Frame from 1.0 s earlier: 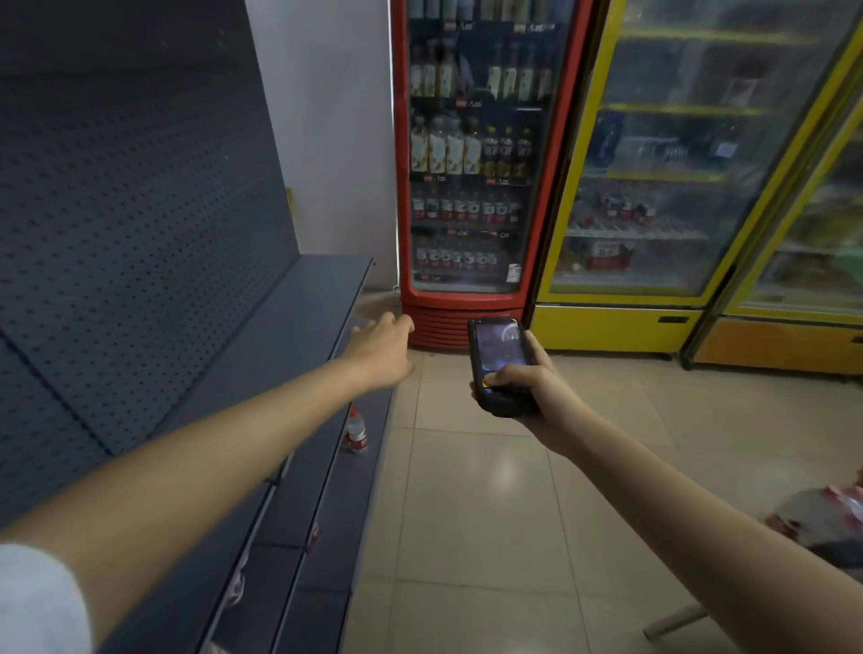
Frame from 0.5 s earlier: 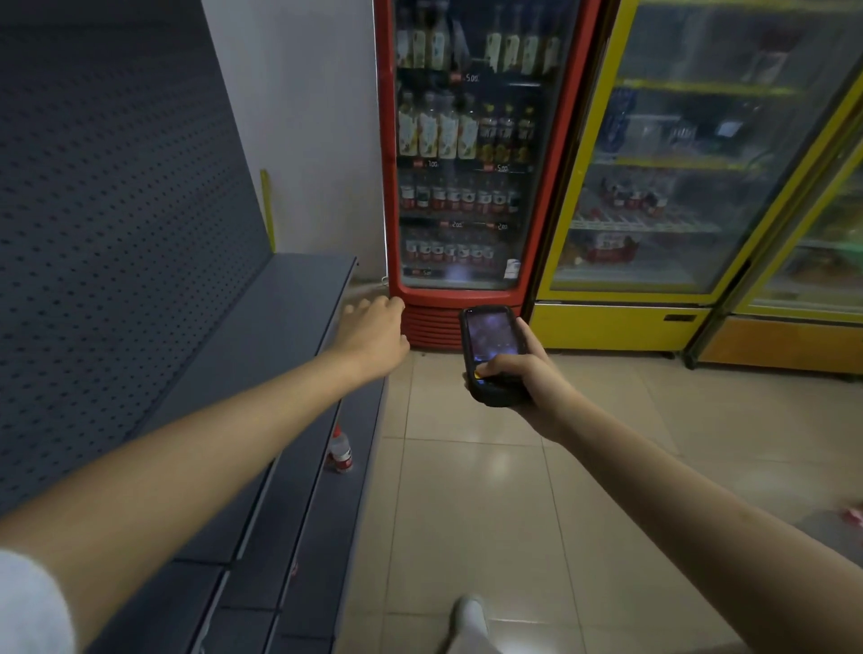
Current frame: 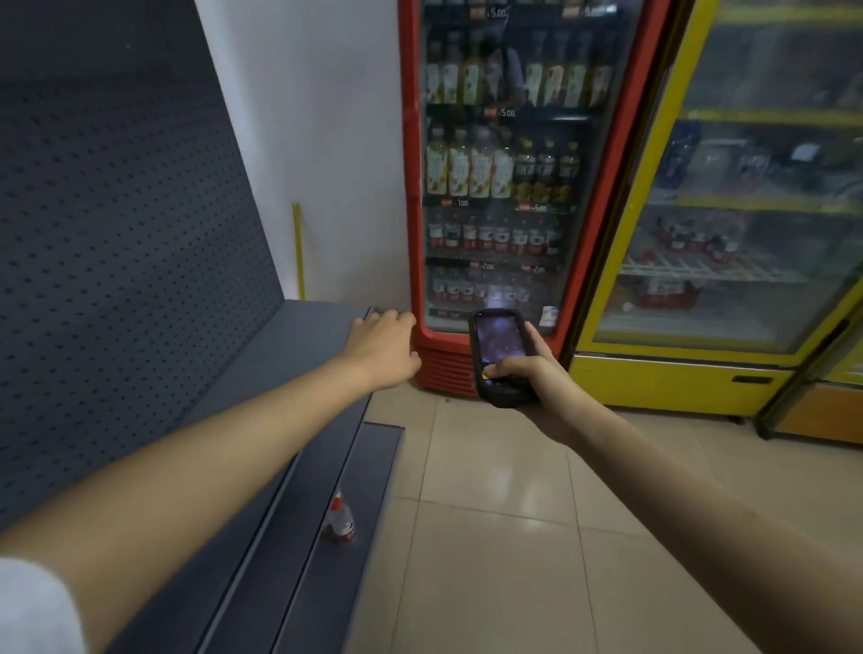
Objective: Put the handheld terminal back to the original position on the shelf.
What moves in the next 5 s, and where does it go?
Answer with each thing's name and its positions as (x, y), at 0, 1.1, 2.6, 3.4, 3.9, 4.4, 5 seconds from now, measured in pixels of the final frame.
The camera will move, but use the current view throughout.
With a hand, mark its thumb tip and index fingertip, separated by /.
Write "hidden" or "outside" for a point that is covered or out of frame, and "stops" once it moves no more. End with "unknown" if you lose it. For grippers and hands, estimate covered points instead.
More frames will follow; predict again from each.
black handheld terminal: (502, 356) (391, 255) (325, 275) (318, 297) (320, 299) (324, 310) (326, 304)
left hand: (417, 351)/(409, 320) (343, 258)/(336, 244) (295, 284)/(277, 283) (310, 312)/(293, 316) (320, 309)/(305, 315) (315, 314)/(301, 321) (322, 317)/(303, 320)
right hand: (486, 377)/(488, 325) (384, 266)/(384, 245) (327, 272)/(319, 284) (320, 298)/(308, 302) (314, 288)/(312, 304) (329, 298)/(330, 316) (331, 294)/(329, 307)

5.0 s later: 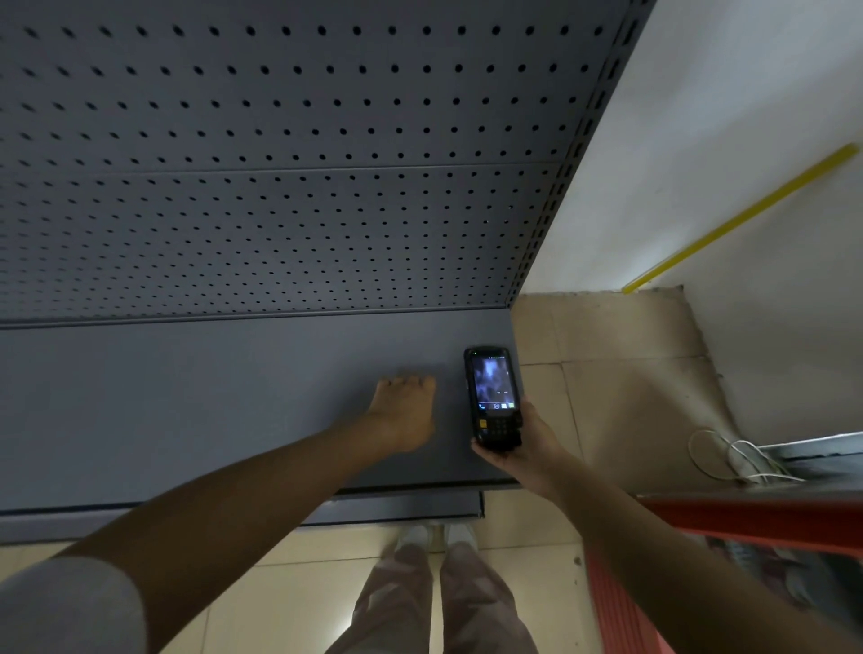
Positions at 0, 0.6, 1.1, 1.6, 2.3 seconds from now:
left hand: (431, 416)/(425, 380) (418, 419)/(412, 390) (408, 425)/(407, 395) (391, 419)/(390, 384) (382, 571)/(363, 495)
right hand: (516, 396)/(492, 403) (523, 406)/(490, 424) (518, 411)/(499, 436) (526, 414)/(509, 440) (638, 590)/(609, 583)

